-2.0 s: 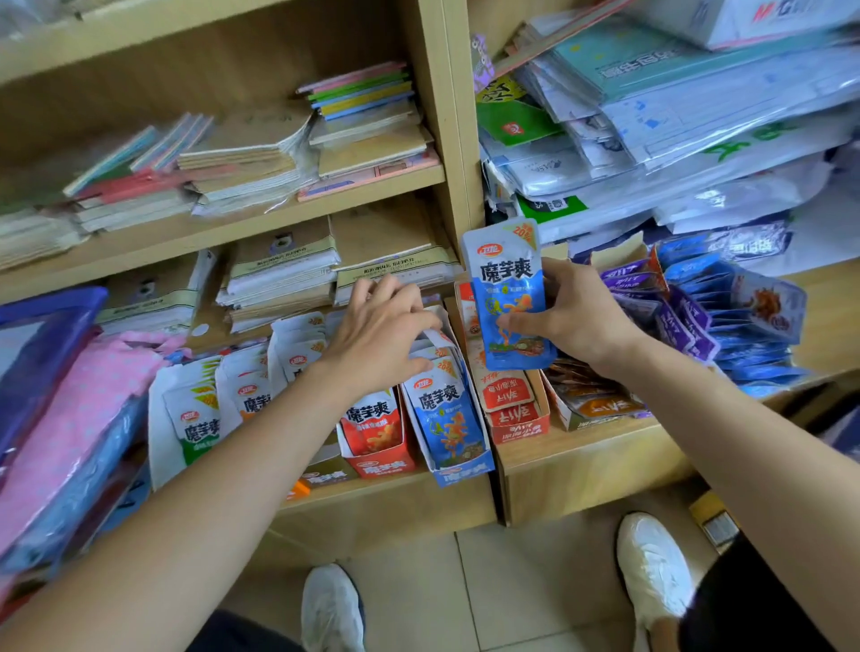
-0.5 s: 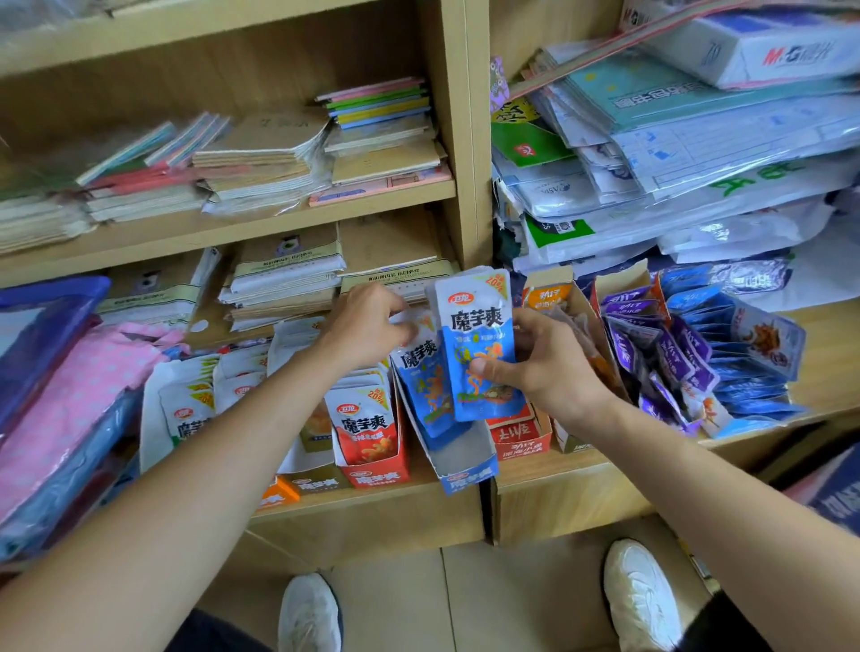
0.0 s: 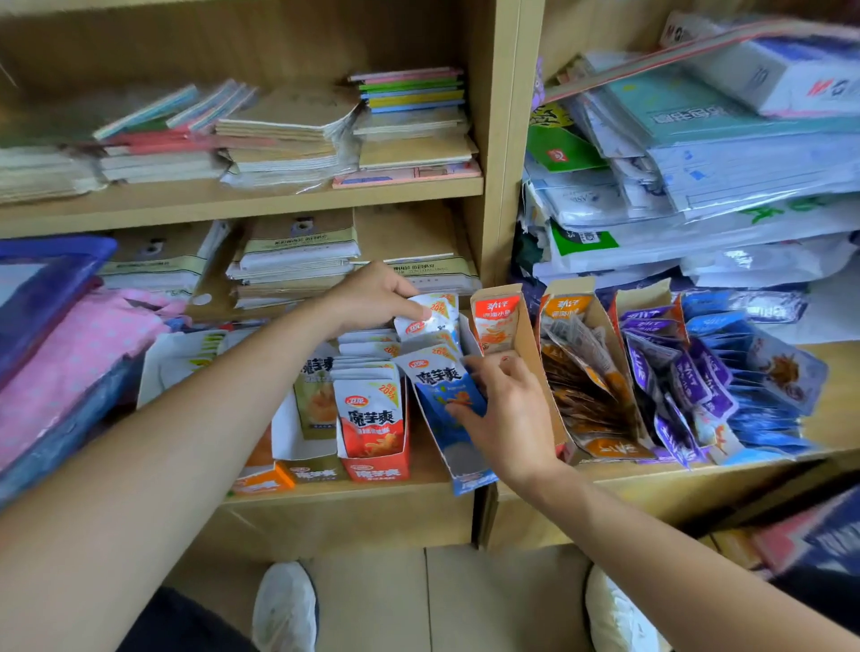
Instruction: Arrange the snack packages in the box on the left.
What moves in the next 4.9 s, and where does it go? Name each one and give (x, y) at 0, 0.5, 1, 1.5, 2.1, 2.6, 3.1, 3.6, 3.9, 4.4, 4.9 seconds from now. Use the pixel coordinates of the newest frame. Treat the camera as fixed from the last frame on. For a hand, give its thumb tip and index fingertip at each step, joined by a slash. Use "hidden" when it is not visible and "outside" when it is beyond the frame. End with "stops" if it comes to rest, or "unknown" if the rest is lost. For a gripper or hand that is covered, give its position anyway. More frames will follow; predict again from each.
blue konjac snack packet: (446, 397) (446, 389) (444, 378) (445, 394) (445, 391) (440, 392) (438, 380) (436, 369) (442, 384) (442, 392) (441, 398)
blue snack display box: (457, 433) (457, 433) (460, 434) (451, 431) (450, 429) (448, 427) (445, 428) (441, 412) stops
left hand: (427, 316)/(400, 322) (441, 365)/(413, 348) (431, 335)/(407, 336) (421, 323)/(410, 324) (416, 311)/(435, 313) (440, 336)/(433, 338) (429, 335)/(430, 331) (431, 325)/(433, 317) (426, 309)/(434, 297) (420, 297)/(420, 300) (417, 295)/(417, 295)
right hand: (450, 406)/(462, 358) (445, 402)/(468, 359) (474, 418)/(466, 392) (450, 450)/(463, 443) (438, 463)/(442, 412) (438, 470)/(438, 411) (444, 474)/(439, 413) (436, 460)/(432, 404) (452, 465)/(451, 421) (465, 463)/(450, 427) (449, 466)/(451, 449)

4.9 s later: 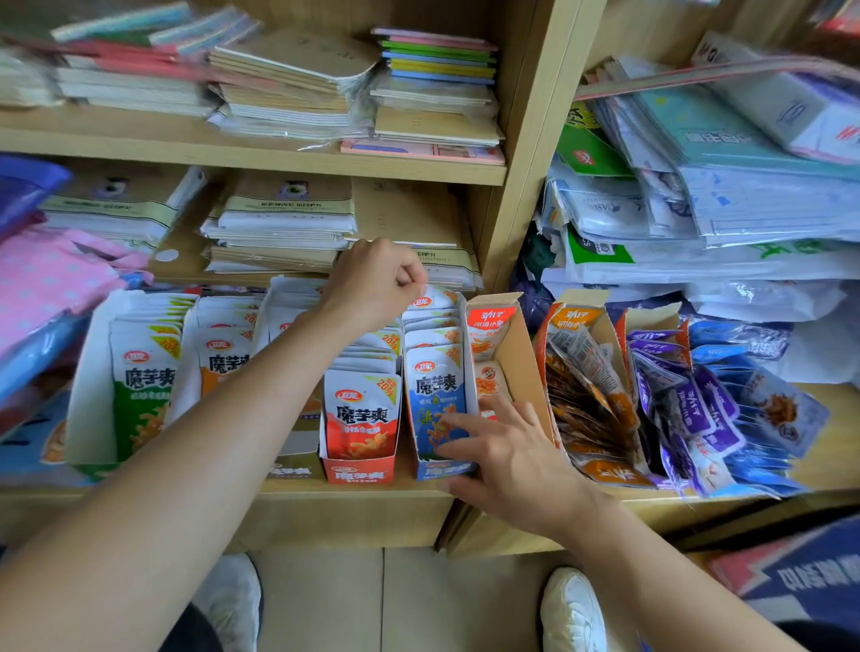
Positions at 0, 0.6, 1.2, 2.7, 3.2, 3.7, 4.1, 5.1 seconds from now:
blue konjac snack packet: (437, 401) (437, 398) (442, 407) (434, 392) (430, 389) (432, 363) (431, 359) (430, 369)
blue konjac snack packet: (427, 301) (434, 241) (449, 309) hidden hidden hidden hidden hidden
left hand: (423, 285)/(424, 285) (400, 170)/(400, 172) (431, 247)/(431, 250) (434, 336)/(430, 312) (430, 337)/(421, 324) (422, 300)/(407, 305) (424, 297)/(419, 295) (426, 307)/(443, 291)
right hand: (440, 477)/(441, 457) (440, 448)/(432, 403) (448, 423)/(445, 360) (453, 462)/(442, 428) (457, 476)/(443, 431) (426, 433)/(435, 385) (415, 438)/(433, 409) (405, 454)/(431, 402)

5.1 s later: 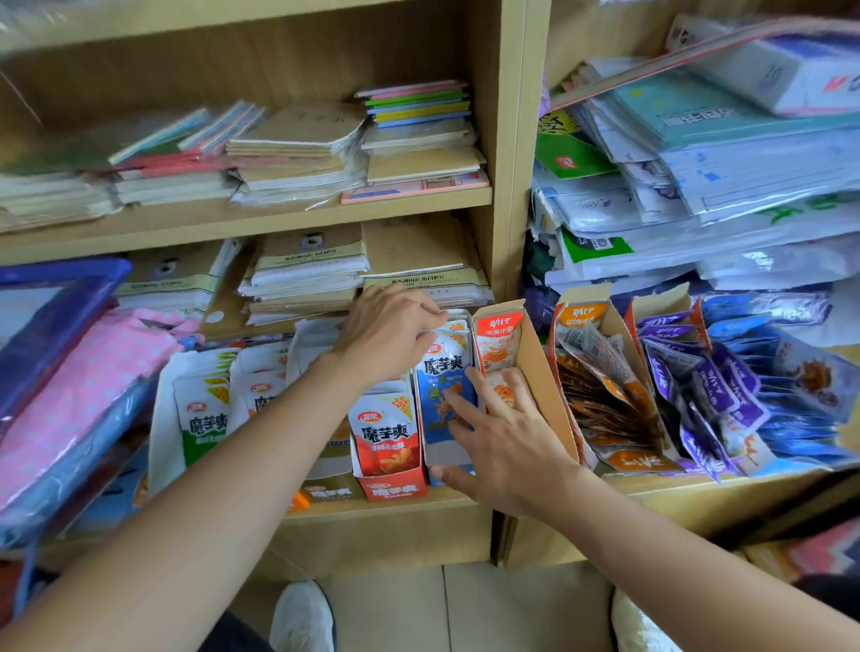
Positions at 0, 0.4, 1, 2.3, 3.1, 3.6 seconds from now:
blue konjac snack packet: (446, 383) (448, 389) (447, 404) stops
red cardboard snack box: (524, 383) (524, 383) (524, 383) (527, 439) stops
left hand: (434, 327)/(448, 310) (448, 360)/(450, 320) (433, 454)/(440, 442) (516, 546)/(522, 548) (510, 540)/(510, 540) (506, 538)/(506, 538)
right hand: (430, 464)/(453, 414) (432, 467)/(452, 409) (464, 481)/(451, 436) (543, 512)/(530, 478) (528, 359)/(528, 350) (526, 402)/(528, 378)

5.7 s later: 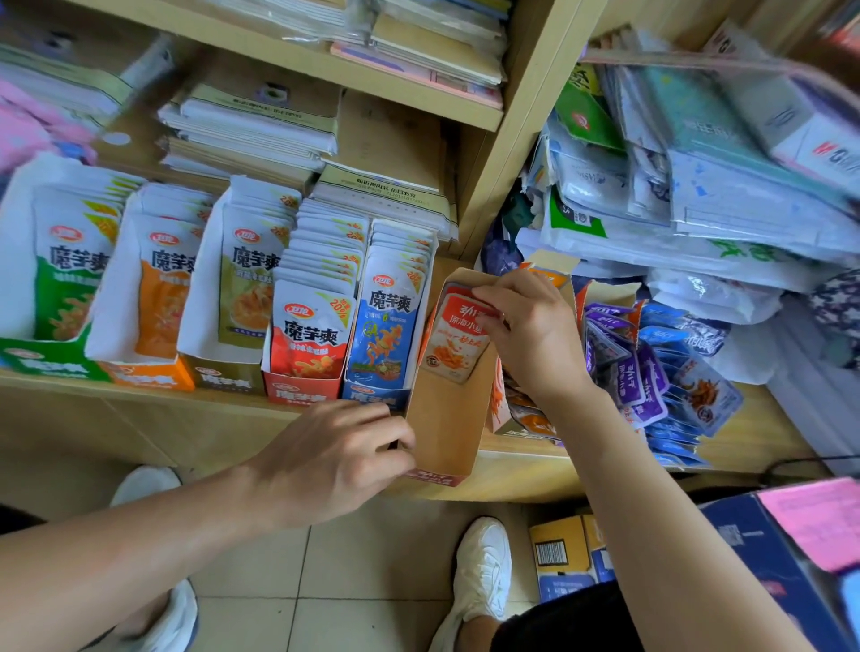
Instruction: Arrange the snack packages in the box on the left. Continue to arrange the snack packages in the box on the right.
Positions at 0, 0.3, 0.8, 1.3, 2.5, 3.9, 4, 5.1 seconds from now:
red cardboard snack box: (453, 380) (455, 379) (457, 374) (461, 367) (463, 349) stops
red fish snack packet: (457, 336) (458, 335) (461, 331) (474, 303) stops
orange fish snack packet: hidden hidden hidden hidden hidden (562, 335) (561, 334) (605, 321)
left hand: (401, 452)/(400, 463) (405, 448)/(403, 459) (409, 448)/(412, 456) (400, 427)/(410, 408) (575, 395)/(609, 349) (544, 253)/(527, 257) (542, 253)/(526, 256) (534, 249)/(569, 241)
right hand: (487, 312)/(484, 289) (472, 334)/(472, 299) (483, 367)/(483, 326) (470, 465)/(460, 457) (599, 443)/(618, 398) (563, 341)/(581, 345) (560, 339)/(580, 343) (644, 311)/(675, 286)

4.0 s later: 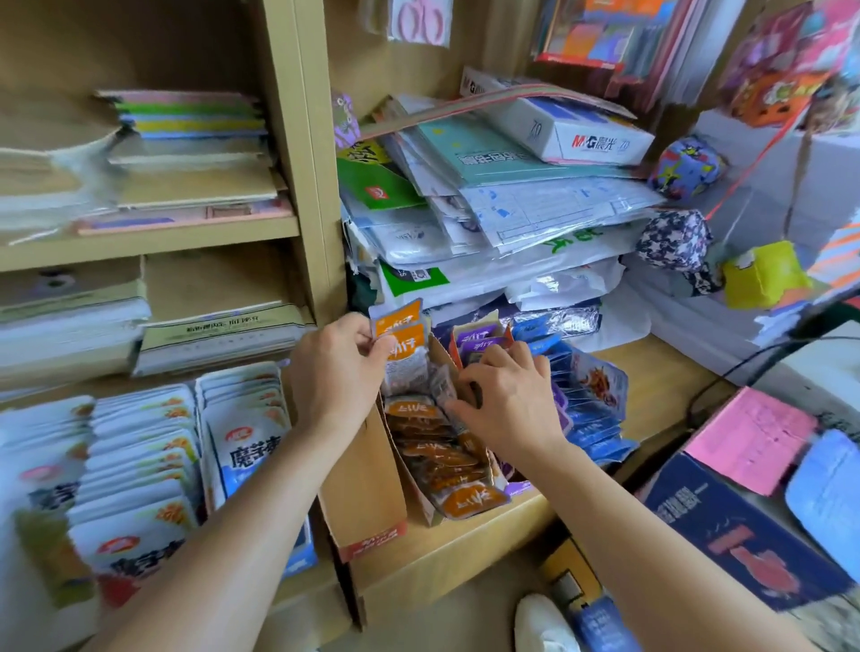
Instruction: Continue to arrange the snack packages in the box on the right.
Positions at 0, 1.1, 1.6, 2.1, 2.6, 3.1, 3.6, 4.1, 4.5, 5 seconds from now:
orange fish snack packet: (402, 350) (395, 362) (392, 360) (415, 367) (407, 360) (409, 369) (409, 369) hidden hidden hidden
orange fish snack packet: (447, 394) (474, 369) (474, 364) (473, 334) (476, 322) (465, 329) (393, 324) (403, 352) (402, 360) (414, 365)
orange fish snack packet: hidden hidden hidden hidden hidden hidden hidden hidden (448, 393) (441, 334)
left hand: (388, 332)/(375, 341) (375, 335)/(403, 314) (364, 336)/(390, 316) (387, 355)/(384, 350) (392, 331)/(395, 332) (396, 332)/(408, 292) (378, 321)/(375, 310) (385, 342)/(389, 328) (393, 348)/(396, 335) (405, 358)/(404, 351)
right hand: (448, 400)/(469, 392) (502, 345)/(516, 309) (499, 350)/(498, 332) (508, 329)/(505, 345) (506, 323)/(501, 337) (495, 328)/(490, 342) (442, 396)/(443, 369) (446, 391)/(451, 366) (451, 377)/(453, 390) (485, 330)/(480, 330)

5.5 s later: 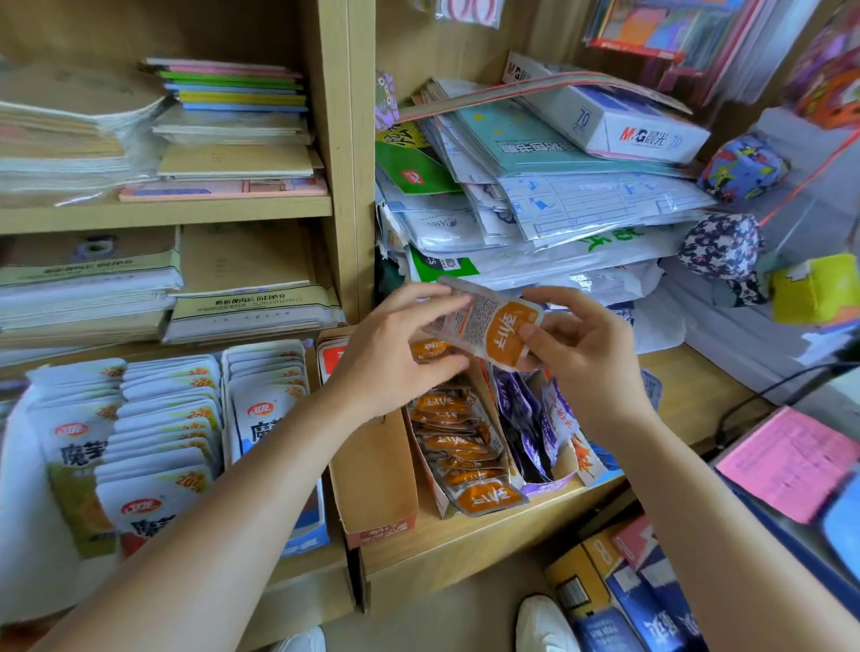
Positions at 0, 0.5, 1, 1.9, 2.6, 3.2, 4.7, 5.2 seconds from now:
orange fish snack packet: (484, 323) (474, 314) (468, 325) (441, 357) hidden hidden hidden hidden
orange fish snack packet: hidden hidden hidden hidden (499, 396) (516, 342) (439, 372) (449, 379)
orange fish snack packet: hidden hidden hidden hidden hidden (446, 409) (444, 410) (453, 359)
left hand: (461, 357)/(464, 294) (439, 313)/(444, 307) (439, 328)/(442, 315) (438, 359)/(444, 351) (466, 391)/(452, 366) (447, 356)/(443, 351) (434, 356)/(433, 348) (424, 358)/(427, 352)
right hand: (528, 330)/(524, 303) (529, 300)/(522, 302) (507, 320)/(506, 320) (483, 414)/(479, 355) (507, 368)/(496, 364) (554, 338)/(537, 327) (476, 428)/(472, 416) (480, 369)/(480, 363)

